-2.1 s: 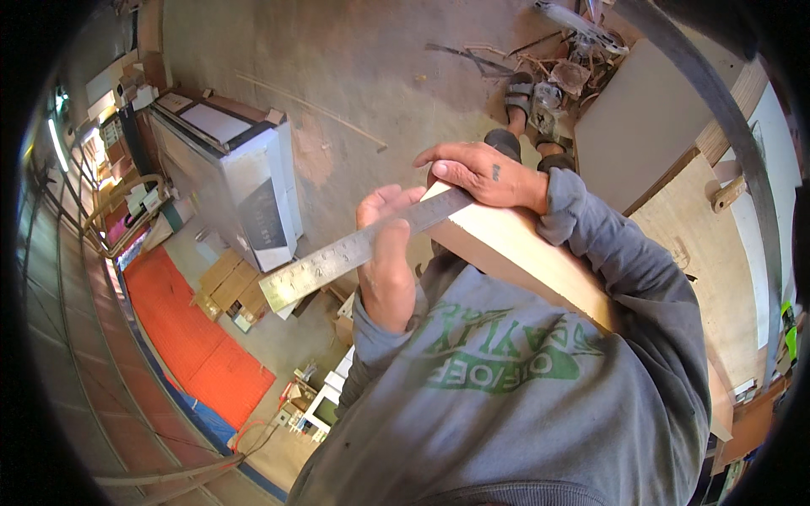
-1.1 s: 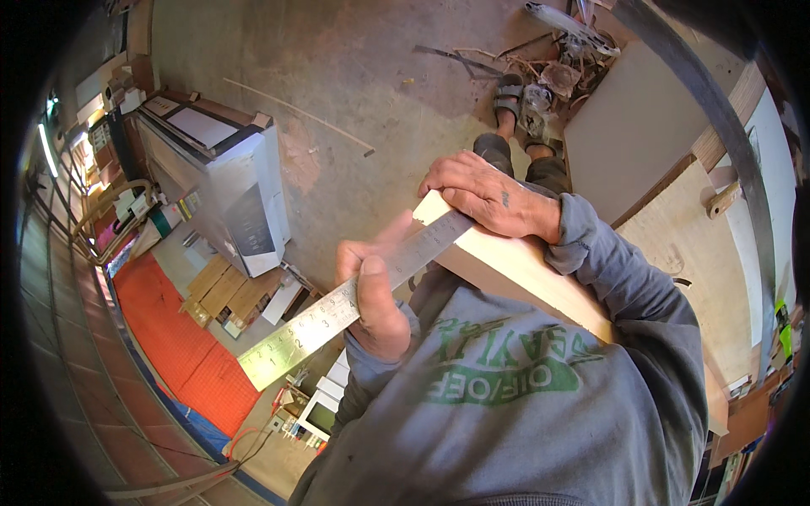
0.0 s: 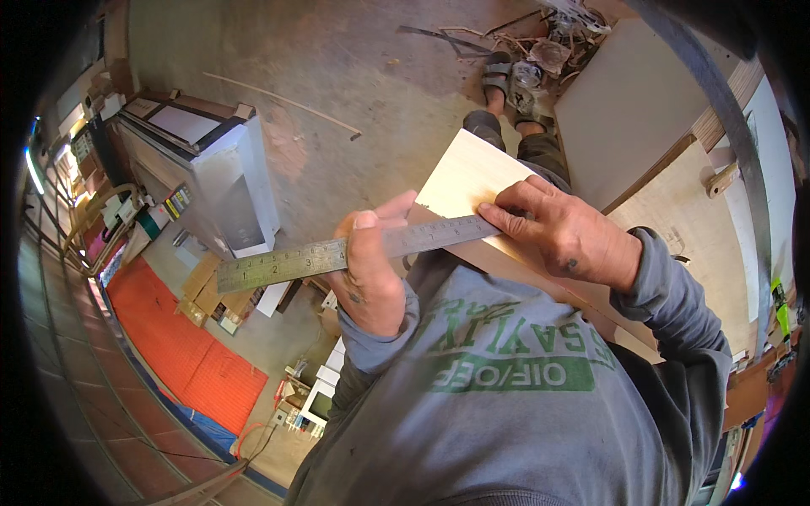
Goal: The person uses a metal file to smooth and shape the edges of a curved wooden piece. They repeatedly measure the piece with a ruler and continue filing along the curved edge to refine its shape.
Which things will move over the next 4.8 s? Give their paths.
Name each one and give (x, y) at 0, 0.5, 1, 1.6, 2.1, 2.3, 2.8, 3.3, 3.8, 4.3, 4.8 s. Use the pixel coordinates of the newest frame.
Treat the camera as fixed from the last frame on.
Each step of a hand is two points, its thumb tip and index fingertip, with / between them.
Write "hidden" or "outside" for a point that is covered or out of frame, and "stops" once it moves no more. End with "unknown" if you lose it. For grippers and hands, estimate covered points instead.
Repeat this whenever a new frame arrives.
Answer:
steel ruler: (361, 250) (367, 246) (367, 239) (360, 219) (361, 216) (370, 239) (365, 233) (362, 224) (358, 215) (362, 203) (379, 153)
left hand: (363, 214)/(396, 211) (365, 212)/(401, 216) (376, 211)/(405, 212) (381, 205)/(390, 213) (370, 196)/(401, 190) (381, 202)/(403, 200) (373, 197)/(389, 201) (372, 189)/(388, 195) (369, 188)/(383, 187) (368, 173)/(385, 181) (357, 182)/(396, 113)
right hand: (520, 239)/(482, 206) (521, 240)/(488, 202) (521, 234)/(488, 198) (519, 233)/(484, 194) (517, 229)/(486, 194) (521, 237)/(493, 203) (524, 233)/(477, 191) (519, 224)/(478, 191) (511, 216)/(473, 189) (512, 208)/(472, 185) (536, 207)/(516, 172)

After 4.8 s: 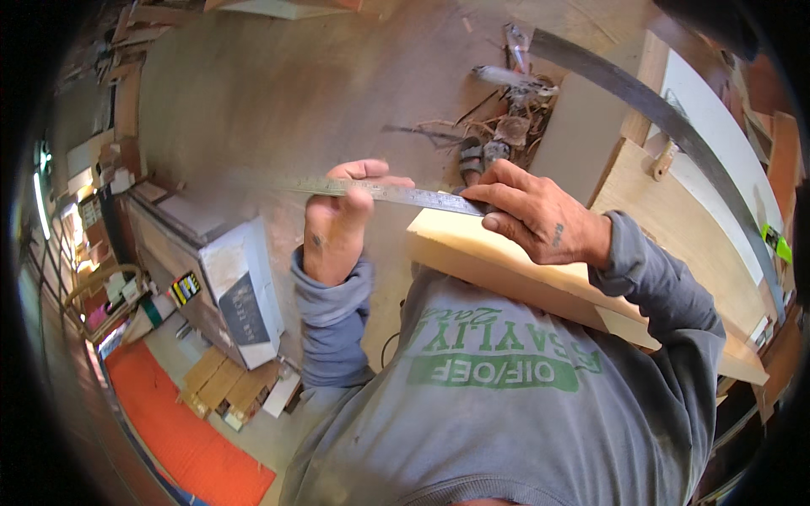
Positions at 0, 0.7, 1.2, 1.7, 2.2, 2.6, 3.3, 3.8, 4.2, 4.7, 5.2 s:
steel ruler: (377, 192) (489, 133) (512, 124) (588, 157) (607, 333) (518, 365) (456, 355) (409, 311) (399, 281) (441, 287) (442, 249)
long veneered wooden board: (570, 288) (647, 321) (655, 325) (651, 322) (641, 338) (631, 350) (600, 307) stops
left hand: (365, 198)/(387, 169) (411, 221)/(420, 208) (424, 219)/(428, 210) (428, 212)/(434, 205) (428, 207)/(433, 201) (430, 207)/(442, 214) (423, 181)/(439, 178) (422, 228)/(443, 229) (437, 200)/(444, 212) (492, 211)/(517, 234) (511, 234)/(488, 299)
right hand: (495, 218)/(475, 198) (541, 253)/(537, 235) (521, 259)/(522, 248) (503, 265)/(515, 258) (497, 341)/(505, 336) (431, 357)/(436, 357) (380, 322)/(393, 317) (327, 260)/(336, 260) (317, 264)/(325, 251) (340, 250)/(366, 296) (341, 234)/(383, 260)

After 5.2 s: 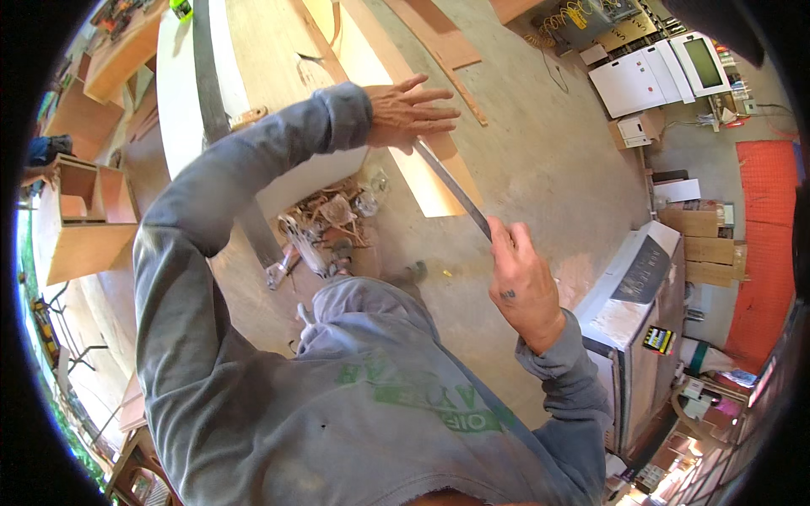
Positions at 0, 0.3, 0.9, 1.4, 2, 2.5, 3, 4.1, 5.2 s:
steel ruler: (453, 187) (469, 188) (450, 158) (471, 172) (468, 168) (454, 178) (448, 181) (441, 264) (530, 230)
long veneered wooden board: (370, 57) (370, 57) (370, 57) (370, 57) (370, 57) (370, 57) (370, 57) (384, 77) (399, 27)
left hand: (402, 153)/(455, 124) (415, 153)/(461, 136) (455, 204)/(470, 202) (466, 195)/(491, 190) (412, 141)/(456, 130) (412, 140)/(450, 125) (411, 140)/(451, 124) (424, 165)/(455, 118) (432, 185)/(383, 184)
right hand: (505, 255)/(495, 215) (513, 246)/(506, 216) (572, 253)/(610, 195) (470, 255)/(475, 222) (517, 219)/(505, 189) (508, 252)/(491, 197) (494, 253)/(479, 199) (475, 310)/(472, 293) (537, 253)/(535, 253)

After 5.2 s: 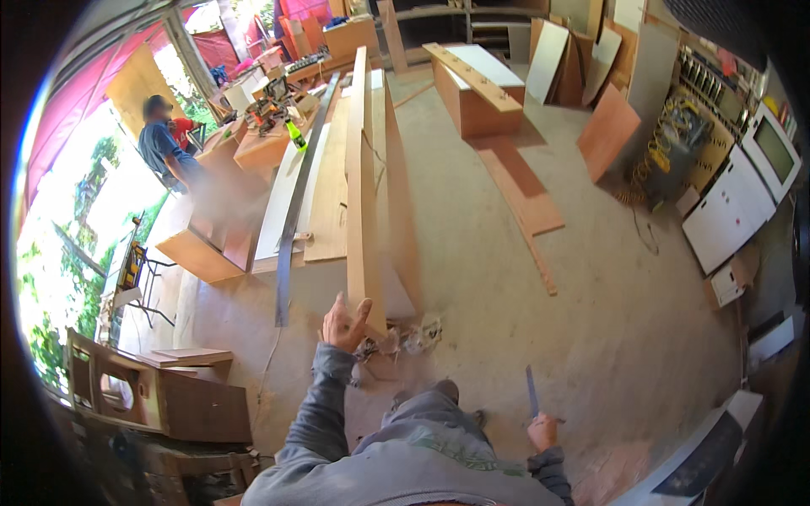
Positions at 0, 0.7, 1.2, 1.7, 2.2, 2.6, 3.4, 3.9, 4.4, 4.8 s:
steel ruler: (533, 396) hidden hidden hidden hidden (410, 178) (351, 267) (360, 266) (361, 265) (410, 170)
long veneered wooden board: (361, 190) (356, 138) (352, 148) (344, 165) (343, 175) (344, 175) (359, 175) stops
left hand: (364, 304)/(341, 295) (361, 263)/(343, 268) (362, 255)/(346, 267) (348, 291)/(330, 293) (347, 295)/(328, 294) (353, 288)/(331, 302) (361, 318)/(336, 317) (358, 328)/(338, 324) (369, 322)/(340, 319) (376, 245)/(346, 245)
right hand: (532, 421)/(532, 421) (541, 360)/(543, 363) (528, 262)/(530, 264) (508, 201)/(510, 203) (507, 178)/(506, 179) (418, 150)/(410, 160) (345, 203)/(340, 238) (360, 202)/(353, 235) (363, 197)/(355, 228) (402, 136)/(398, 150)

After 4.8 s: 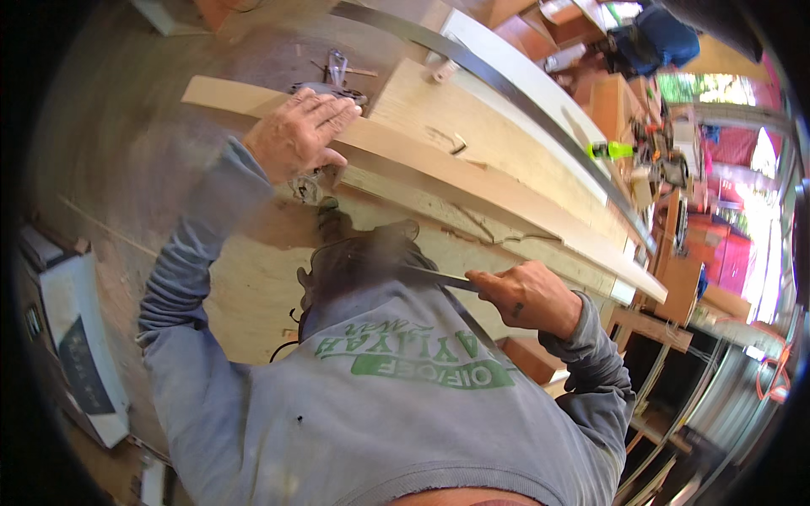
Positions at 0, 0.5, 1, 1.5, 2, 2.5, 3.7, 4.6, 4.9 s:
steel ruler: (430, 276) (483, 306) (557, 264) (427, 174) (398, 155) (414, 167) (450, 186) (606, 193) (570, 189)
left hand: (333, 159)/(350, 108) (418, 175)/(434, 143) (378, 149)/(380, 111) (296, 135)/(337, 87) (334, 125)/(354, 94) (337, 131)/(350, 106) (387, 157)/(409, 127) (278, 145)/(277, 99) (255, 137)/(264, 91)
right hand: (499, 297)/(475, 278) (537, 329)/(527, 319) (589, 304)/(587, 291) (529, 190)/(484, 173) (512, 193)/(445, 164) (500, 199)/(454, 164) (528, 221)/(491, 192) (622, 265)/(610, 251) (607, 242)/(591, 244)

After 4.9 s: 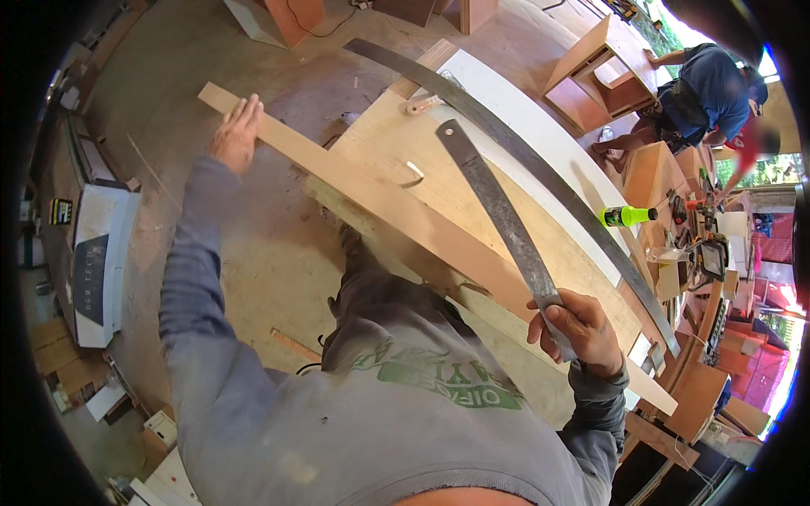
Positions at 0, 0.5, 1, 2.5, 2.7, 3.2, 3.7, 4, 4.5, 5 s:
steel ruler: (509, 228) (300, 115) (263, 143) (335, 180) (338, 178) (370, 194) (392, 215) (388, 218) (400, 222) (405, 232)
long veneered wooden board: (449, 247) (368, 217) (378, 249) (407, 281) stops
left hand: (247, 136)/(259, 102) (242, 143)/(241, 74) (231, 143)/(253, 113) (288, 164)/(311, 152) (288, 164)/(313, 153) (302, 185)/(335, 164) (337, 201)/(362, 179) (333, 199)/(355, 183) (343, 204)/(364, 187) (335, 221)/(369, 196)
right hand: (551, 306)/(531, 306) (351, 171)/(336, 137) (292, 180)/(312, 160) (399, 243)/(405, 235) (401, 238)/(407, 230) (432, 260)/(443, 260) (469, 280)/(479, 280) (464, 283)/(476, 281) (475, 286)/(485, 286) (482, 294)/(492, 292)

